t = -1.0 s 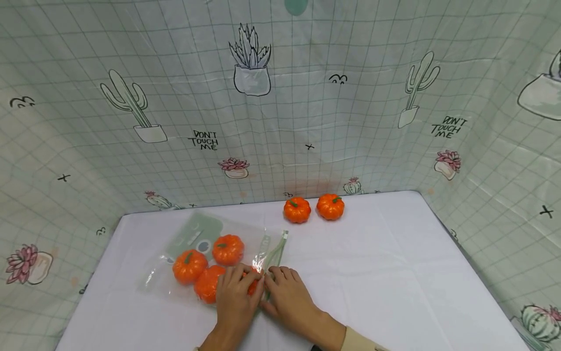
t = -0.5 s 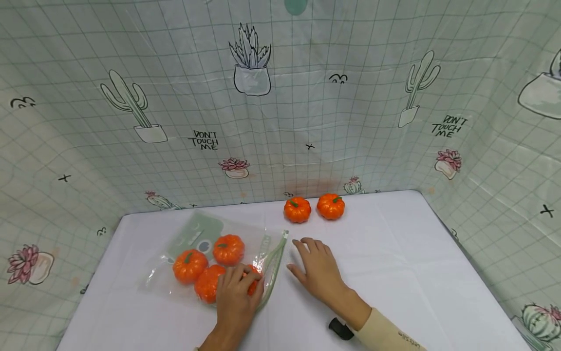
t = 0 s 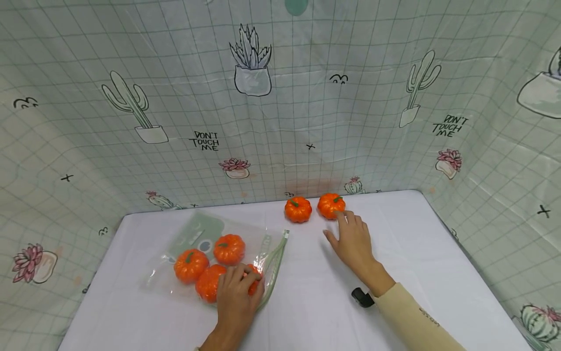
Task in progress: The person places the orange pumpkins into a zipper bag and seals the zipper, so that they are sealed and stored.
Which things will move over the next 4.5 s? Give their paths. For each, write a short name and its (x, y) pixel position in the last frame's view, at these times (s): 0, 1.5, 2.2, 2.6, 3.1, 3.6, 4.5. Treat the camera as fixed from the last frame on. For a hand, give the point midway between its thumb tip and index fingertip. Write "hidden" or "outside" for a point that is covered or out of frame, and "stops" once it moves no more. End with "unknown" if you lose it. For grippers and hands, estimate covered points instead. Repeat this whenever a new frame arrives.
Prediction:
orange pumpkin: (331, 206) (330, 206) (325, 214) (317, 227) (299, 253) (279, 276) (271, 283)
right hand: (331, 222) (336, 207) (330, 215) (320, 228) (303, 254) (283, 275) (274, 279)

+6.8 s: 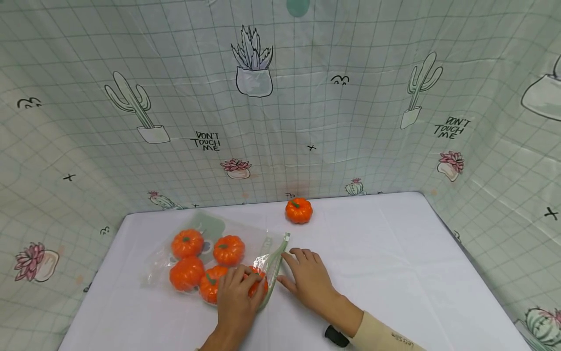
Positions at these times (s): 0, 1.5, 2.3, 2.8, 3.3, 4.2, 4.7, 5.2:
orange pumpkin: (299, 211) (298, 210) (296, 211) (298, 219) (302, 238) (286, 274) (279, 272) (274, 264)
right hand: (283, 263) (306, 208) (301, 211) (304, 219) (307, 239) (292, 273) (282, 271) (281, 263)

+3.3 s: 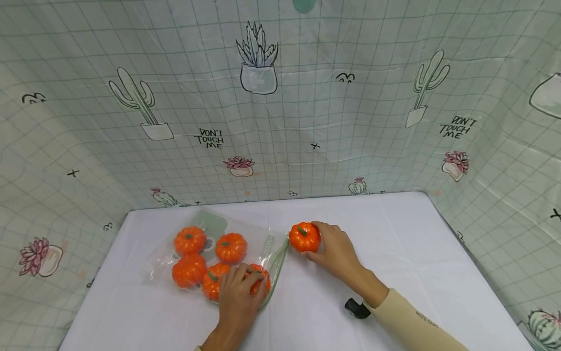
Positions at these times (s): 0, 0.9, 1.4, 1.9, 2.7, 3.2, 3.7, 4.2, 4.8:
orange pumpkin: (305, 237) (289, 273) (282, 271) (277, 263) (275, 260) (273, 258) (269, 256) (264, 253) (260, 251)
right hand: (310, 238) (294, 272) (285, 269) (284, 261) (282, 259) (283, 259) (283, 262) (279, 264) (278, 262)

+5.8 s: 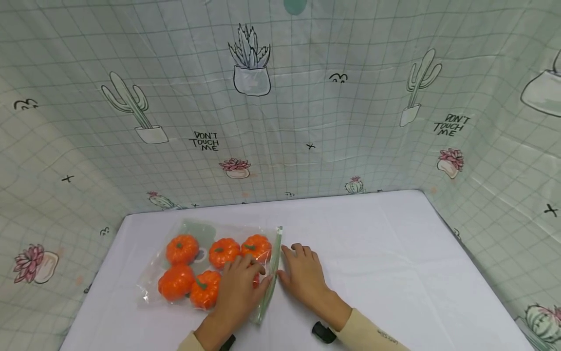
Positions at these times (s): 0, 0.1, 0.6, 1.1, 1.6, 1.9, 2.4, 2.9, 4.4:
left hand: (271, 275) (269, 268) (266, 238) (271, 229) (275, 226) stops
right hand: (283, 258) (285, 256) (292, 252) (295, 249) (294, 245) (294, 243) (290, 236) (287, 233) (281, 233)

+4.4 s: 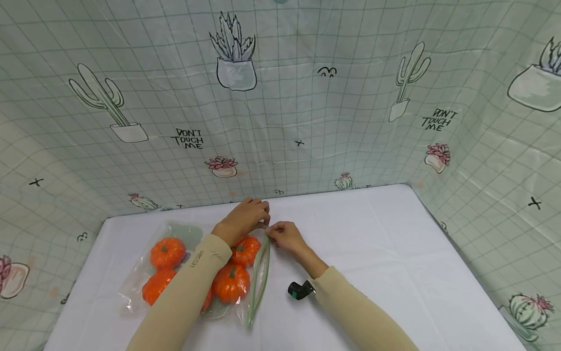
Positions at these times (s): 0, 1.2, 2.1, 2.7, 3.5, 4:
left hand: (269, 227) (266, 222) (265, 220) (263, 220) (261, 218) (258, 215)
right hand: (270, 232) (268, 235) (267, 246) (266, 255) (266, 271) (268, 283)

